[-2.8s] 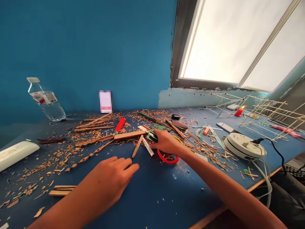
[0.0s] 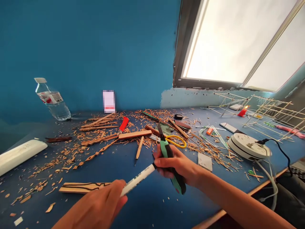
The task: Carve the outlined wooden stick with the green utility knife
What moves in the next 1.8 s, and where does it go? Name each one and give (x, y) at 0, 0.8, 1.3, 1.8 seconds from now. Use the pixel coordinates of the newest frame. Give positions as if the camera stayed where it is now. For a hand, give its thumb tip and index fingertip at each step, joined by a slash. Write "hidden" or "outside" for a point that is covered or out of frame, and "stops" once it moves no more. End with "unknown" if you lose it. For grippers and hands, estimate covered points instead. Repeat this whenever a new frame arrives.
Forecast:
green and black utility knife: (170, 162) (182, 133) (142, 170) (131, 174)
wooden stick with black outline: (88, 188) (104, 189) (104, 185) (105, 180)
white marker pen: (139, 178) (164, 130) stops
left hand: (121, 198)/(124, 191) (101, 188)/(110, 184) unknown
right hand: (152, 164)/(160, 163) (170, 122)/(169, 123) (133, 180)/(133, 164) (129, 176)/(121, 172)

